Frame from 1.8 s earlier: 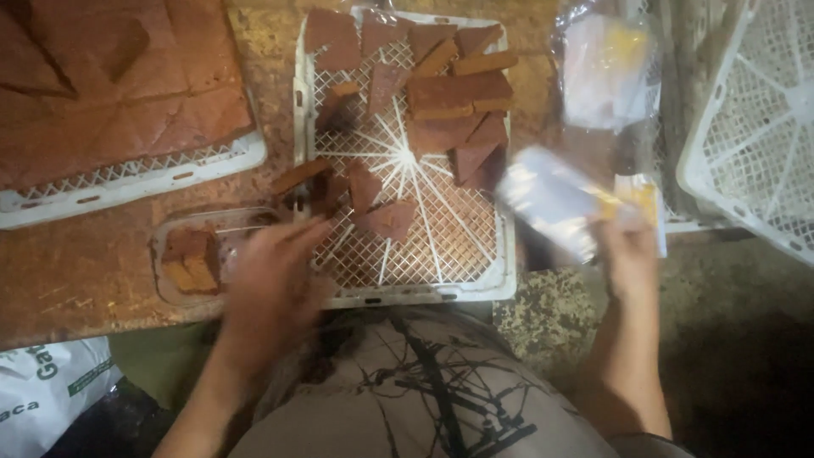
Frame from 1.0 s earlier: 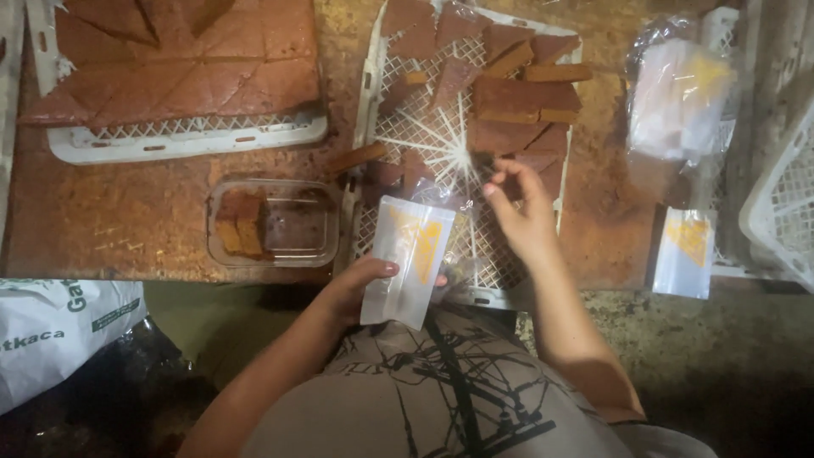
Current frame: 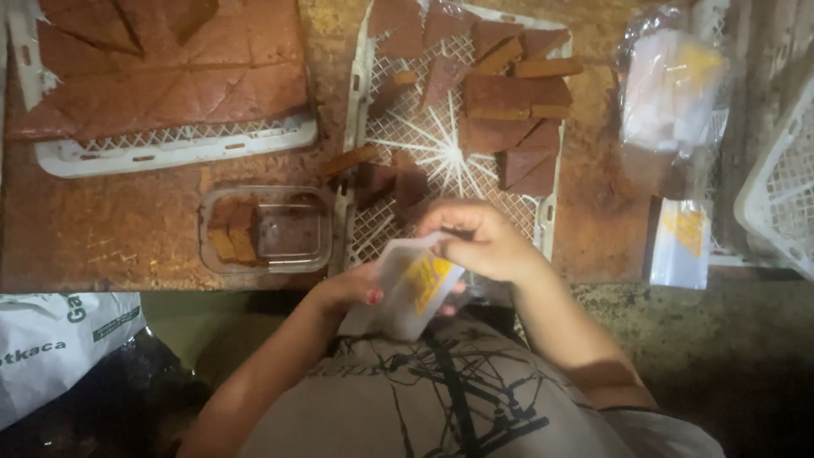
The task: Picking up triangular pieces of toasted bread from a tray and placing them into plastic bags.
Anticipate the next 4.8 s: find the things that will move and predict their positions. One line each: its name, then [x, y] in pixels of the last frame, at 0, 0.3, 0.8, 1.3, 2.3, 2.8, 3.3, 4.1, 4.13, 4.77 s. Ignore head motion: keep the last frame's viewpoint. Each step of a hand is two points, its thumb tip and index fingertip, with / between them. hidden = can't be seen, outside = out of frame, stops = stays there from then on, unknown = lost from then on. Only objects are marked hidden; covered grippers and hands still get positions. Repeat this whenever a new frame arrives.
stack of plastic bags with yellow print: [404, 288] [405, 272] [407, 260] [374, 243] [421, 295] [422, 291] [414, 272] [439, 294] [438, 294] [461, 259]
stack of plastic bags with yellow print: [680, 243] [680, 243] [676, 243] [442, 226] hidden hidden hidden hidden hidden hidden
left hand: [390, 314]/[448, 274] [368, 256]/[446, 252] [366, 230]/[442, 227] [347, 222]/[398, 204] [383, 272]/[455, 267] [395, 239]/[464, 263] [380, 229]/[438, 221] [445, 299]/[468, 278] [451, 304]/[463, 278] [465, 304]/[455, 245]
right hand: [433, 251]/[420, 238] [552, 195]/[560, 172] [686, 267]/[688, 272] [470, 246]/[472, 237] [432, 255]/[402, 238] [435, 242]/[402, 226] [451, 222]/[441, 208] [439, 247]/[424, 247] [437, 248]/[422, 245] [436, 259]/[448, 261]

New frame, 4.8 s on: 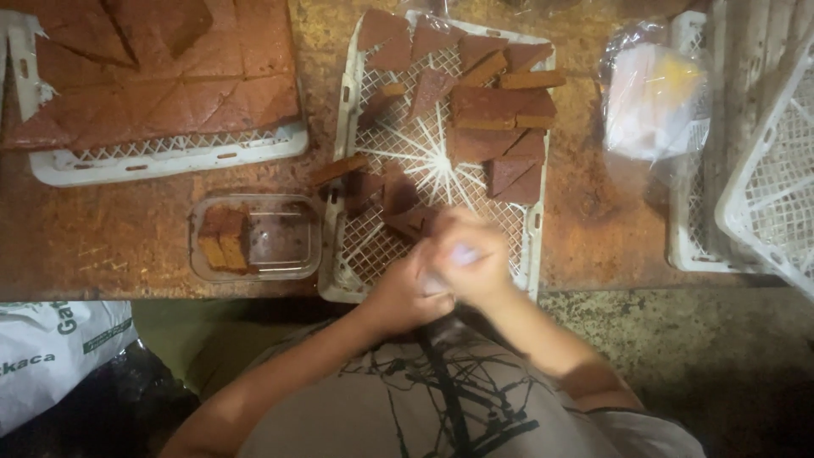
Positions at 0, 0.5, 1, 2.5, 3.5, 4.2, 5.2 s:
stack of plastic bags with yellow print: [452, 261] [723, 210] [573, 236] [595, 197] [588, 216] hidden [402, 278]
left hand: [456, 306]/[446, 248] [434, 283]/[453, 278] [441, 287]/[458, 279] [449, 294]/[449, 293] [456, 286]/[463, 269] [446, 346]/[435, 222] [384, 251]/[429, 246]
right hand: [426, 260]/[438, 263] [719, 182]/[768, 180] [568, 194]/[573, 189] [593, 183]/[612, 176] [615, 180]/[623, 189] [408, 306]/[403, 294] [443, 185]/[414, 171]

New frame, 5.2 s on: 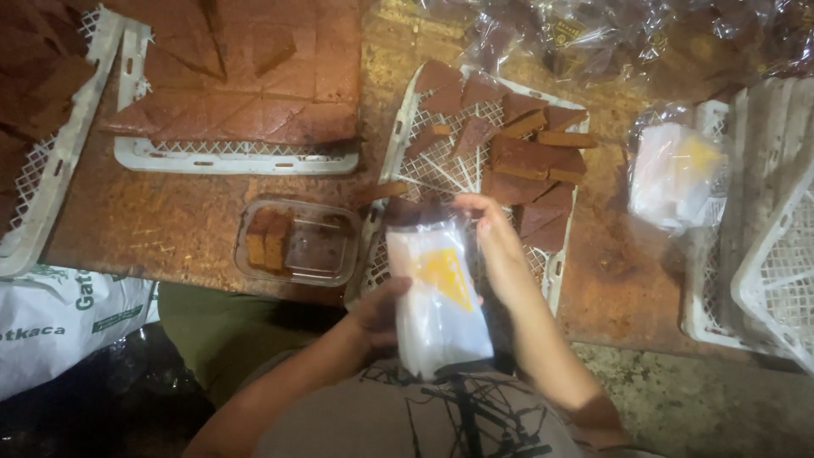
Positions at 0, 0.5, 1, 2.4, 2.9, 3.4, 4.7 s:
stack of plastic bags with yellow print: [436, 296] [403, 250] [363, 254] [336, 244] [330, 243] stops
triangular toast piece: [456, 250] [456, 250] [456, 250] [456, 250] [427, 251] [400, 240] hidden
left hand: [424, 268]/[462, 271] [408, 258]/[421, 235] [321, 244]/[320, 236] [315, 253]/[317, 242] [342, 259]/[357, 249] [408, 316]/[434, 289] [361, 276]/[355, 270]
right hand: [484, 218]/[455, 202] [435, 249]/[416, 241] [381, 254]/[381, 242] [393, 276]/[394, 244] [438, 253]/[441, 234] [424, 250]/[416, 228] [412, 181]/[409, 138]

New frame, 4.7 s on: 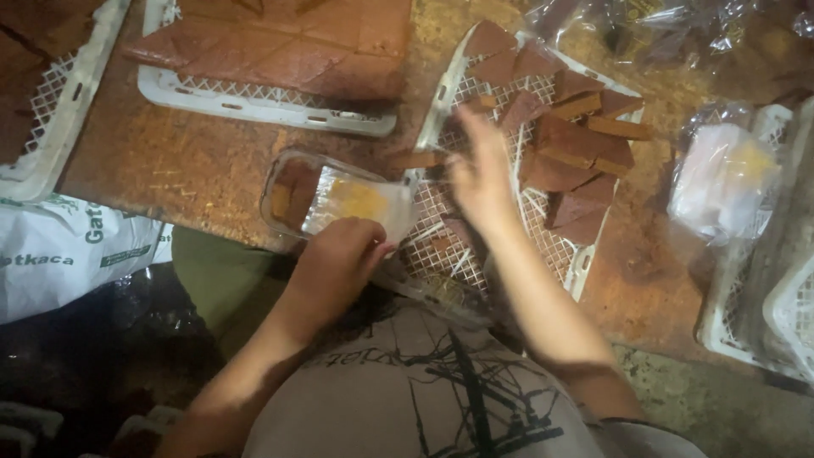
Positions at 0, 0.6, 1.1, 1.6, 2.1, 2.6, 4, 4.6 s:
triangular toast piece: [415, 159] [419, 192] hidden hidden hidden hidden hidden hidden
triangular toast piece: [458, 230] [469, 229] [473, 229] [447, 203] hidden hidden hidden hidden
triangular toast piece: [571, 210] [571, 210] [571, 210] [571, 210] [571, 210] [571, 210] [555, 229] [468, 242]
single clear plastic bag: hidden hidden hidden hidden [483, 274] [483, 272] [449, 263] [467, 218]
left hand: [389, 249]/[384, 241] [440, 282]/[473, 258] [380, 237]/[382, 231] [450, 285]/[488, 257] [451, 274]/[472, 258] [463, 281]/[472, 267] [431, 251]/[447, 251] [439, 246]/[466, 200]
right hand: [453, 155]/[459, 107] [442, 222]/[462, 201] [477, 266]/[464, 213] [465, 237]/[472, 217] [507, 261]/[517, 262] [502, 248]/[501, 249] [539, 241]/[566, 231] [460, 260]/[454, 238]

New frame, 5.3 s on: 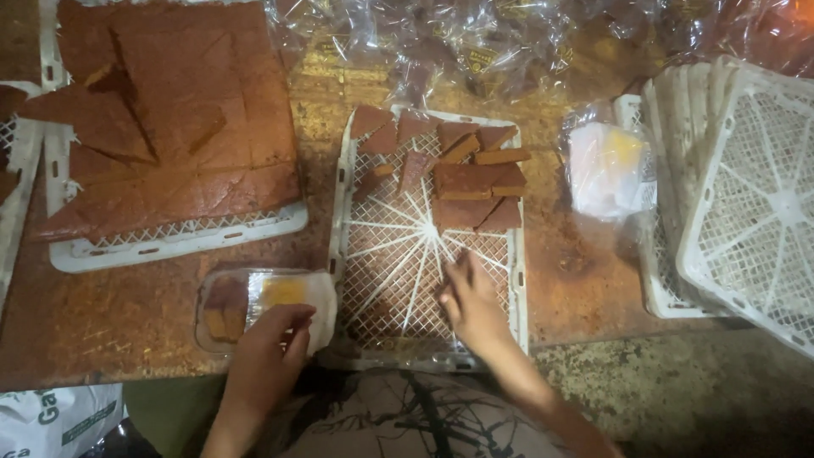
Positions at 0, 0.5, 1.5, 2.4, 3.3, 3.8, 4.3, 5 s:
triangular toast piece: [458, 265] [405, 290] hidden hidden hidden hidden hidden hidden
triangular toast piece: [413, 169] [413, 169] [413, 169] [363, 270] hidden hidden hidden hidden
triangular toast piece: [374, 179] [374, 179] [374, 179] [374, 179] [374, 179] [374, 179] [373, 187] [413, 269]
single clear plastic bag: hidden hidden hidden hidden [414, 307] [378, 320] [371, 319] hidden
left hand: [302, 331]/[314, 312] [320, 327]/[334, 289] [311, 332]/[313, 327] [398, 346]/[412, 321] [386, 293]/[378, 268] [349, 300]/[339, 292] [302, 335]/[308, 297] [341, 323]/[343, 291]
right hand: [442, 292]/[444, 261] [401, 298]/[403, 279] [454, 213]/[446, 178] [395, 262]/[372, 248] [421, 286]/[420, 289] [414, 219]/[412, 219] [377, 200]/[373, 172] [411, 292]/[406, 270]

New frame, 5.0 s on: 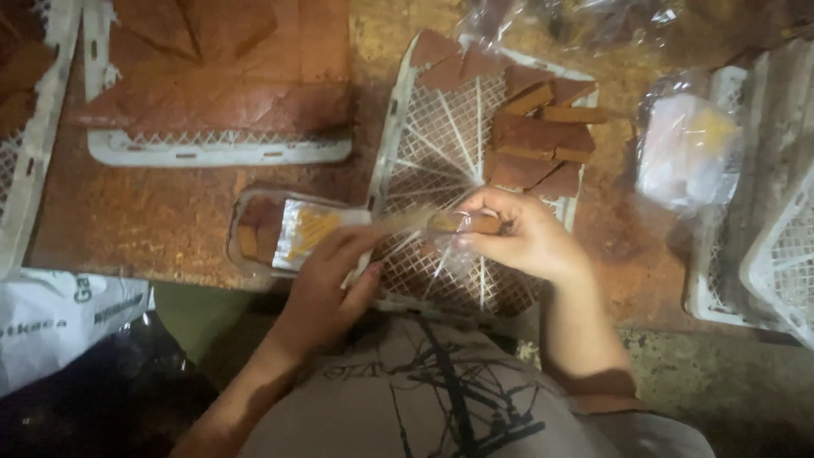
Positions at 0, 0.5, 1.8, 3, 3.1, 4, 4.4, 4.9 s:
triangular toast piece: [572, 114] [572, 114] [457, 182] [406, 228] [442, 217] hidden hidden hidden
triangular toast piece: hidden hidden hidden hidden hidden [426, 230] [394, 211] hidden
single clear plastic bag: [435, 232] [493, 264] hidden hidden hidden hidden hidden hidden
single clear plastic bag: hidden hidden hidden [423, 247] [442, 243] hidden hidden hidden
single clear plastic bag: hidden hidden hidden hidden hidden [336, 199] [410, 218] hidden
left hand: [380, 265]/[387, 233] [327, 266]/[321, 266] [345, 265]/[350, 259] [429, 319]/[453, 287] [392, 283]/[408, 257] [391, 278]/[412, 229] [404, 316]/[451, 283] [350, 275]/[346, 285]
right hand: [457, 247]/[456, 222] [510, 250]/[487, 233] [459, 203]/[490, 167] [417, 239]/[414, 217] [457, 222]/[434, 215] [418, 250]/[425, 215] [419, 230]/[429, 185] [485, 114]/[505, 97]

